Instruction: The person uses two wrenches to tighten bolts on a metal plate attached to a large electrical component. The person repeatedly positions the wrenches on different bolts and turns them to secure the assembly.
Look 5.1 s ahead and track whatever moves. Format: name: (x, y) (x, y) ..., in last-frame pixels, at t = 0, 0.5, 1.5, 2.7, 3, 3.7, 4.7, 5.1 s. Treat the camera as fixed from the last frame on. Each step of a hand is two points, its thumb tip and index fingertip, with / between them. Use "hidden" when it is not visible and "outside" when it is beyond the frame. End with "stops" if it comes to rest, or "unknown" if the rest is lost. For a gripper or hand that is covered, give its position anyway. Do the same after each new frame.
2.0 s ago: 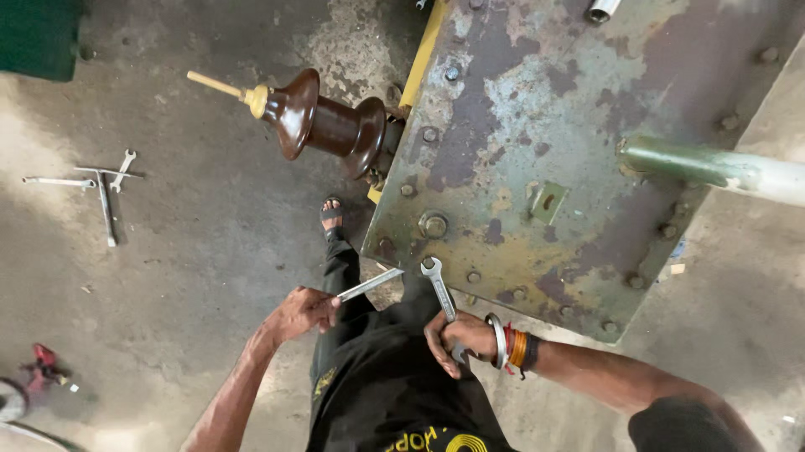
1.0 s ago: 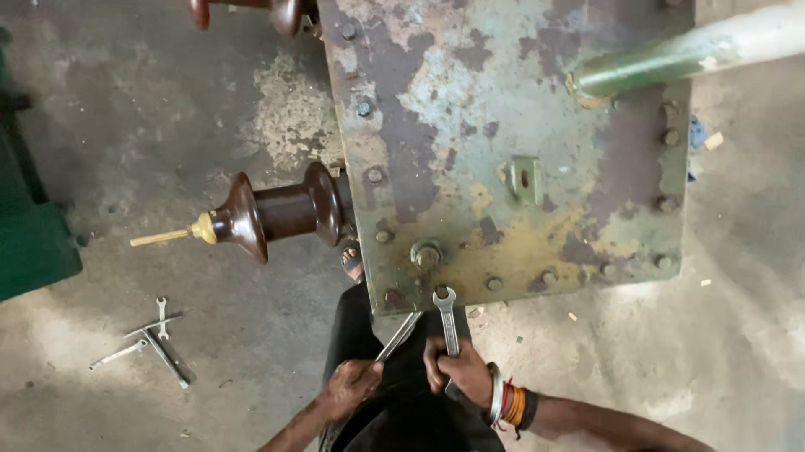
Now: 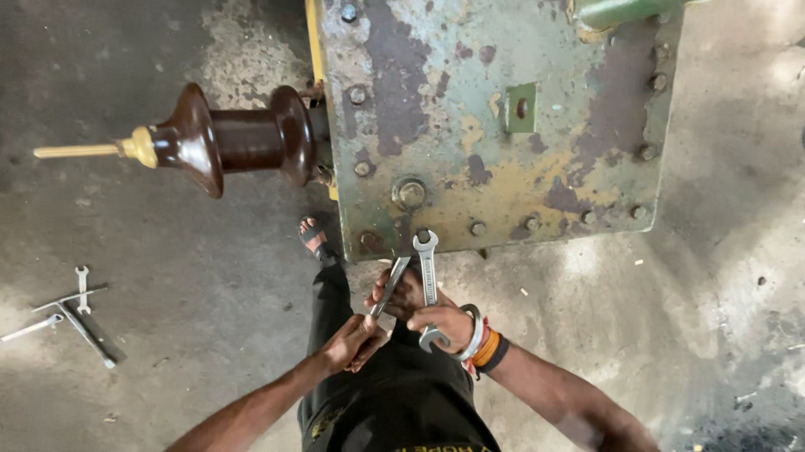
silver ring wrench: (385, 296) (433, 280) (415, 273) (355, 267) (331, 244) (315, 256) (349, 252) (344, 267)
silver open-ended wrench: (429, 289) (441, 281) (466, 271) (446, 231) (425, 223) (430, 143) (408, 209) (312, 162)
left hand: (365, 316)/(358, 355) (423, 310)/(441, 340) (415, 198)/(430, 210) (341, 195)/(350, 181) (352, 185)/(366, 163) (320, 139)/(367, 155) (348, 184)/(366, 145) (341, 179)/(356, 170)
right hand: (413, 328)/(380, 278) (424, 304)/(424, 285) (456, 295)/(437, 270) (454, 245)/(450, 275) (434, 238)/(439, 269) (461, 136)/(488, 120) (436, 268)/(401, 231) (187, 183)/(177, 139)

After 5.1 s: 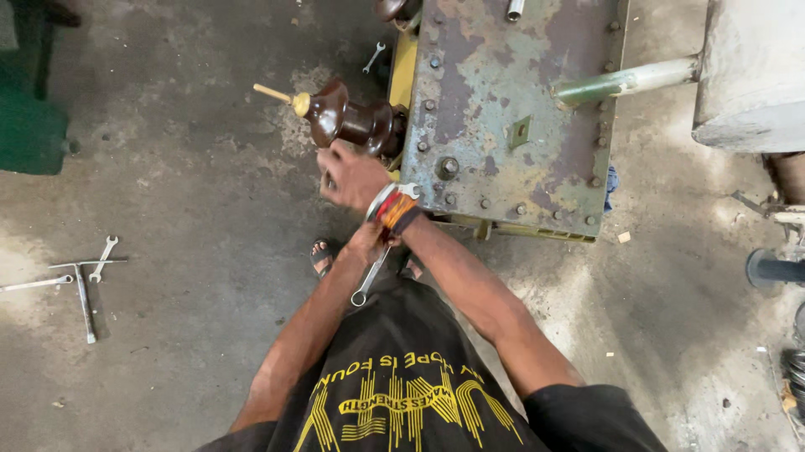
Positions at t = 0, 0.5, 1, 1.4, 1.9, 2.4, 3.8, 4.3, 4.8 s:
silver ring wrench: (374, 270) (369, 258) (361, 269) (367, 254) (342, 223) (313, 240) (344, 221) (361, 215) (359, 211)
silver open-ended wrench: (387, 188) (444, 207) (382, 226) (404, 164) (426, 217) (364, 199) (380, 210) (380, 127) (443, 202)
left hand: (387, 210)/(397, 208) (395, 214)/(404, 194) (397, 214)/(401, 199) (397, 214)/(402, 194) (379, 202)/(391, 187) (384, 209)/(404, 185) (389, 199)/(403, 190) (386, 204)/(397, 193) (380, 200)/(394, 188)
right hand: (320, 184)/(324, 161) (471, 192)/(481, 186) (350, 271)/(353, 246) (368, 87)/(371, 80) (438, 230)/(458, 218) (311, 211)/(328, 196) (332, 241)/(352, 223) (362, 102)/(380, 85) (476, 197)/(483, 193)

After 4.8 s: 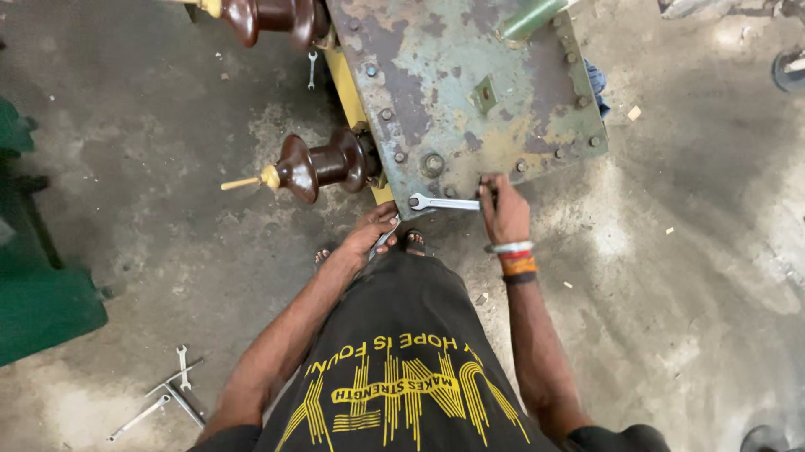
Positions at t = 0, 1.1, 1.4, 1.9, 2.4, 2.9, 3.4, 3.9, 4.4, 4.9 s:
silver ring wrench: (380, 242) (372, 256) (371, 253) (373, 249) (364, 224) (345, 215) (344, 210) (356, 213) (368, 219) (389, 224)
silver open-ended wrench: (453, 203) (410, 241) (394, 237) (375, 206) (386, 178) (389, 167) (392, 157) (394, 149) (377, 125) (370, 118)
left hand: (394, 224)/(400, 205) (393, 226)/(403, 202) (397, 222)/(408, 194) (377, 245)/(384, 241) (358, 228)/(362, 223) (333, 227)/(321, 224) (338, 219)/(320, 218) (352, 227)/(334, 241) (369, 234)/(356, 251) (394, 238)/(387, 258)
right hand: (481, 185)/(486, 178) (404, 278)/(399, 262) (360, 285)/(356, 276) (303, 225)/(293, 218) (319, 141)/(303, 123) (337, 115)/(334, 112) (346, 97)/(332, 58) (340, 103)/(329, 58) (336, 91)/(330, 71) (330, 87)/(330, 78)

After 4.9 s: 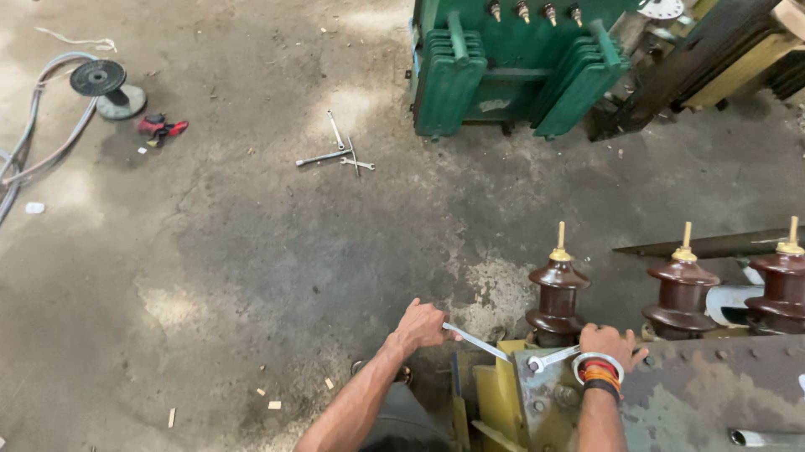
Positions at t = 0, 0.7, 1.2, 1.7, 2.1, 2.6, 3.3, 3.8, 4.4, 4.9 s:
silver ring wrench: (473, 340) (471, 374) (475, 370) (476, 369) (477, 366) (478, 382) (493, 406) (502, 419) (515, 428) (503, 424)
silver open-ended wrench: (562, 355) (563, 343) (560, 342) (559, 341) (561, 339) (567, 333) (569, 329) (570, 325) (568, 328) (560, 344)
left hand: (461, 340)/(440, 331) (451, 381)/(437, 378) (456, 377)/(437, 380) (457, 370)/(429, 394) (459, 372)/(423, 377) (468, 392)/(438, 397) (482, 424)/(465, 428) (494, 439)/(479, 446) (509, 451)/outside (500, 442)/outside
right hand: (595, 324)/(599, 329) (595, 324)/(602, 329) (594, 320)/(600, 327) (594, 318)/(597, 327) (595, 318)/(597, 324) (597, 312)/(603, 320) (600, 313)/(605, 316) (600, 311)/(607, 313) (598, 313)/(604, 315) (596, 319)/(601, 326)

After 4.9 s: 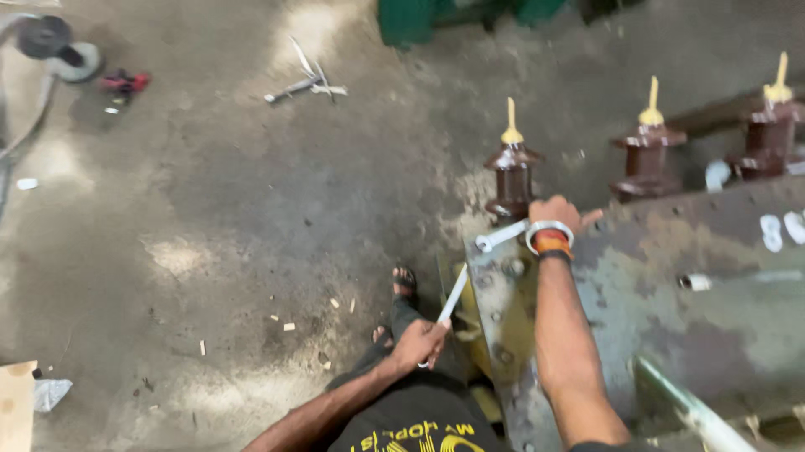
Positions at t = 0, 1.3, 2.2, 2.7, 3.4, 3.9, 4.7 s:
silver ring wrench: (450, 305) (438, 305) (432, 310) (396, 282) (398, 227) (406, 214) (414, 234)
silver open-ended wrench: (509, 232) (509, 228) (524, 240) (460, 298) (438, 279) (434, 275) (427, 267)
left hand: (447, 320)/(436, 350) (460, 271)/(473, 251) (457, 273)/(464, 268) (447, 269)/(449, 272) (443, 240)/(460, 246) (465, 228)/(455, 247) (403, 231)/(406, 237)
right hand: (541, 203)/(548, 210) (537, 183)/(541, 183) (531, 250)/(534, 264) (459, 314)/(447, 320) (431, 285)/(419, 287) (437, 273)/(421, 276) (408, 253)/(411, 246)

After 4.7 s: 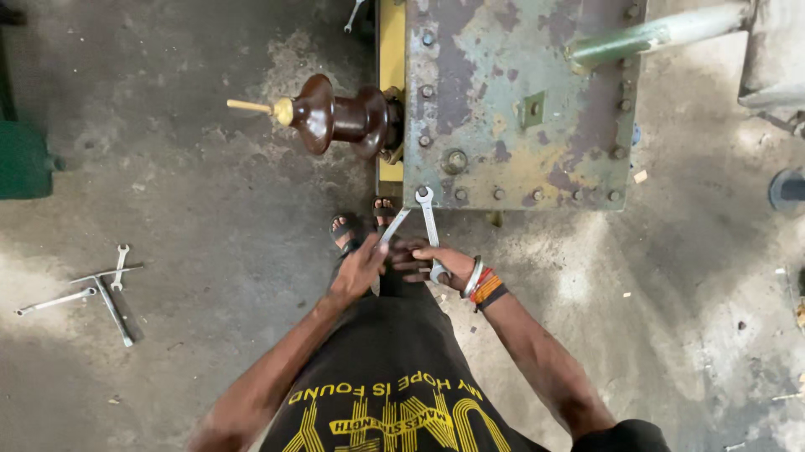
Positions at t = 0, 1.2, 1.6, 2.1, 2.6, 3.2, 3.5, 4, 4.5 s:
silver ring wrench: (386, 235) (405, 262) (443, 255) (426, 232) (427, 245) (430, 326) (408, 240) (390, 166) (401, 177)
silver open-ended wrench: (431, 234) (433, 235) (440, 237) (459, 227) (571, 231) (544, 252) (511, 221) (496, 205) (481, 174)
left hand: (384, 248)/(384, 242) (399, 281)/(391, 307) (453, 289)/(458, 299) (434, 257)/(447, 267) (422, 225)/(434, 227) (418, 287)/(423, 268) (415, 234)/(405, 200) (403, 144)/(404, 130) (418, 147)/(426, 134)
right hand: (417, 253)/(402, 243) (418, 262)/(393, 228) (432, 262)/(428, 243) (452, 256)/(431, 225) (555, 251)/(526, 217) (542, 251)/(533, 254) (513, 223)/(507, 217) (495, 209)/(491, 200) (485, 179)/(486, 171)

